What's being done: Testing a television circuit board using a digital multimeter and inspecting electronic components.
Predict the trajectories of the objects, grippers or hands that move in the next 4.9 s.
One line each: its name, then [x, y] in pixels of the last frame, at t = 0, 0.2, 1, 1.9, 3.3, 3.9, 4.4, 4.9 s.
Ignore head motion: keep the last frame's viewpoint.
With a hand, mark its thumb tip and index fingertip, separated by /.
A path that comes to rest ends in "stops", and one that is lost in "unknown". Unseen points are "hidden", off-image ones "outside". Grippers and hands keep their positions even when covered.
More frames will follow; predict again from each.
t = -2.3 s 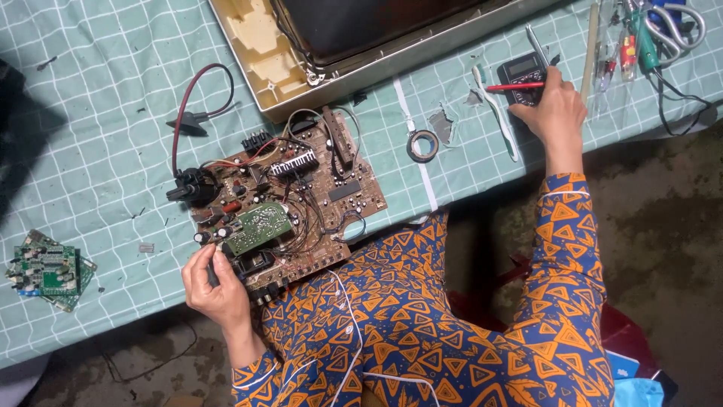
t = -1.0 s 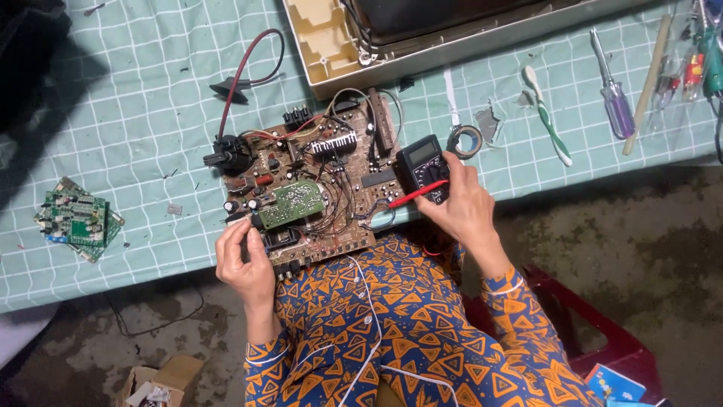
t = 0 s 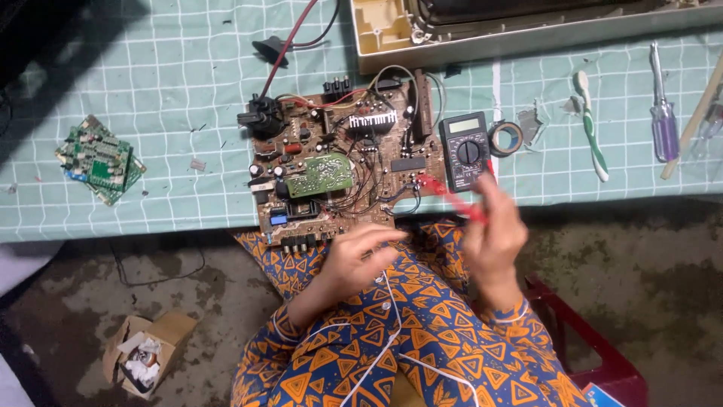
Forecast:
red test probe: [454, 200] [370, 246] [284, 227] [280, 218] [316, 232] [297, 228] [234, 234] [268, 213]
black test probe: hidden [378, 228] [287, 217] [283, 209] [327, 218] [466, 182] [622, 206] [574, 160]
left hand: [394, 250]/[404, 238] [393, 261]/[414, 255] [299, 221]/[324, 221] [300, 212]/[319, 213] [341, 228]/[349, 216] [306, 238]/[332, 218] [241, 247]/[253, 242] [262, 235]/[256, 215]
right hand: [477, 207]/[479, 180] [391, 265]/[384, 242] [453, 151]/[474, 147] [466, 147]/[477, 156] [344, 242]/[340, 221] [470, 188]/[466, 177] [674, 197]/[648, 187] [592, 187]/[590, 174]

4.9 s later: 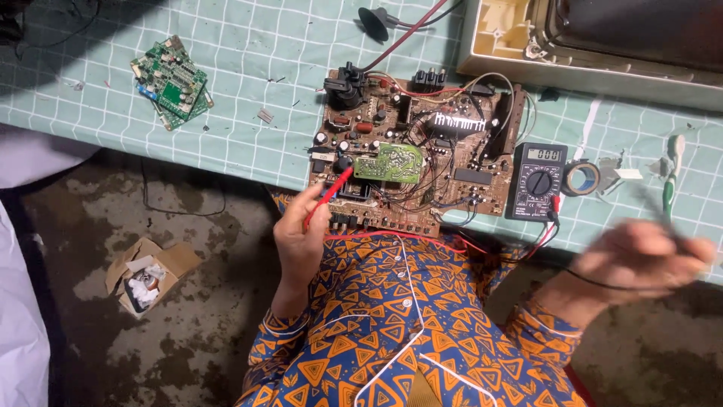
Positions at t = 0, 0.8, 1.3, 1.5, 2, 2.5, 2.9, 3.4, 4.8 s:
red test probe: [334, 188] [349, 195] [350, 182] [350, 182] [353, 181] [355, 180] [355, 181] [347, 183] [357, 175]
black test probe: [667, 226] [461, 181] [437, 173] [426, 174] [419, 176] [419, 175] [418, 175] [414, 175] [433, 168]
left hand: [323, 208]/[322, 187] [343, 205]/[338, 194] [340, 194]/[335, 181] [341, 195]/[336, 182] [346, 192]/[341, 180] [346, 192]/[342, 180] [344, 193]/[341, 181] [338, 195]/[334, 184] [346, 189]/[344, 174]
right hand: [675, 259]/[683, 246] [504, 195]/[482, 180] [458, 182]/[453, 168] [448, 183]/[443, 171] [437, 184]/[433, 172] [438, 184]/[434, 172] [439, 185]/[434, 173] [432, 185]/[427, 173] [453, 179]/[449, 166]

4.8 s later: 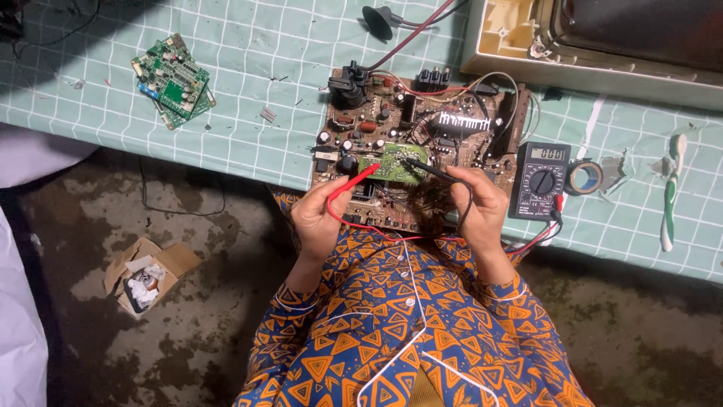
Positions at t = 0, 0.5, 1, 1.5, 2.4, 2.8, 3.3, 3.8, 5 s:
red test probe: [357, 179] [362, 176] [363, 175] [363, 175] [380, 175] [381, 176] [379, 177] [364, 186] [365, 185]
left hand: [346, 192]/[344, 177] [354, 189]/[352, 177] [354, 188]/[352, 176] [353, 189]/[352, 177] [368, 188]/[367, 175] [369, 189]/[369, 177] [369, 190]/[368, 177] [356, 197]/[354, 185] [356, 196]/[354, 184]
right hand: [453, 182]/[448, 169] [447, 185]/[443, 171] [446, 184]/[442, 171] [445, 185]/[441, 172] [465, 182]/[461, 169] [466, 185]/[460, 172] [467, 184]/[463, 171] [458, 191]/[452, 179] [449, 192]/[443, 181]

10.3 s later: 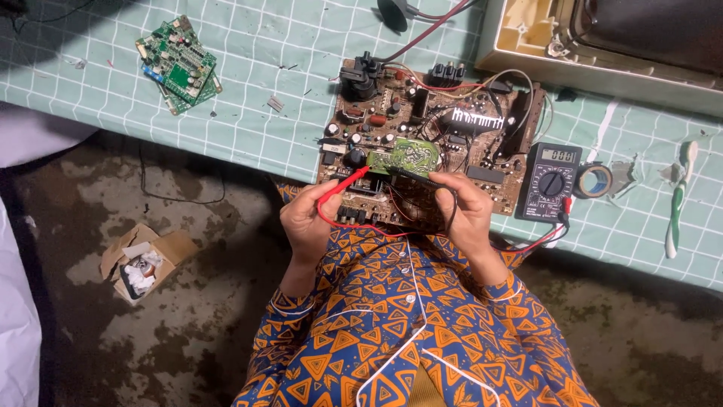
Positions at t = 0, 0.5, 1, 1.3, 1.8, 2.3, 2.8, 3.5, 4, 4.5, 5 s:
red test probe: [348, 181] [350, 182] [350, 182] [350, 182] [350, 175] [352, 174] [352, 174] [351, 175] [357, 177] [361, 178] [363, 178]
left hand: [340, 194]/[336, 183] [342, 194]/[339, 183] [342, 193]/[339, 183] [342, 195]/[338, 183] [342, 187]/[339, 177] [343, 187]/[340, 175] [343, 187]/[340, 176] [344, 188]/[341, 177] [349, 191]/[346, 179] stops

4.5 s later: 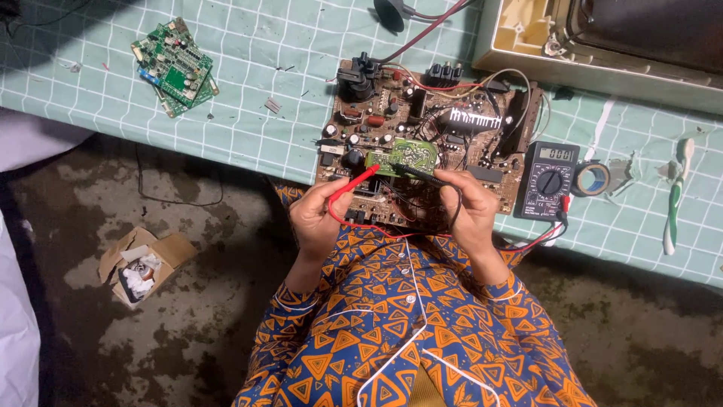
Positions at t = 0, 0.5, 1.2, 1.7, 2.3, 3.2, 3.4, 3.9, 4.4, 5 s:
red test probe: [358, 179] [360, 179] [361, 178] [366, 181] [367, 179] [373, 181] [383, 182] [397, 185] stops
black test probe: [421, 174] [421, 174] [425, 174] [429, 176] [429, 174] [445, 178] [460, 179] stops
left hand: [349, 193]/[346, 181] [352, 192]/[349, 181] [352, 192]/[350, 180] [356, 192]/[354, 180] [358, 191]/[356, 180] [364, 193]/[362, 182] [372, 195]/[371, 184] [386, 196]/[386, 185] stops
right hand: [443, 185]/[437, 172] [443, 185]/[438, 173] [447, 186]/[441, 173] [452, 188]/[447, 176] [451, 187]/[446, 175] [469, 189]/[463, 177] [483, 192]/[476, 180] stops

